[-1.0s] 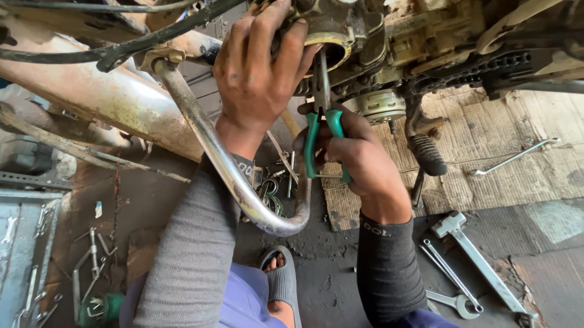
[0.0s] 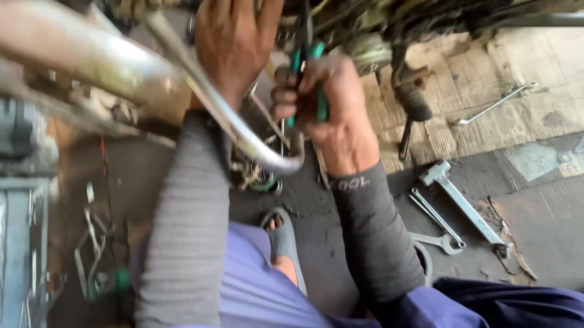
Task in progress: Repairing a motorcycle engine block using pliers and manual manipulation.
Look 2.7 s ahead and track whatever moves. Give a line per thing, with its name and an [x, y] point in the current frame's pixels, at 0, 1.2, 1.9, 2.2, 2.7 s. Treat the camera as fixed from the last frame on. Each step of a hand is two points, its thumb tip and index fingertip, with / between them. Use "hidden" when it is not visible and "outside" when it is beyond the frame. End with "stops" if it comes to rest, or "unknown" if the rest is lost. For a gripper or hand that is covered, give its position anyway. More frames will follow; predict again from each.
green-handled needle-nose pliers: [307, 56] [314, 74] [315, 72] [311, 74] [308, 77]
left hand: [277, 13]/outside [282, 33]/[232, 20] [279, 73]/[283, 27] [267, 87]/[273, 34] [262, 105]/[265, 38]
right hand: [304, 95]/[295, 70] [322, 104]/[301, 78] [324, 103]/[303, 76] [321, 105]/[302, 82] [320, 106]/[296, 83]

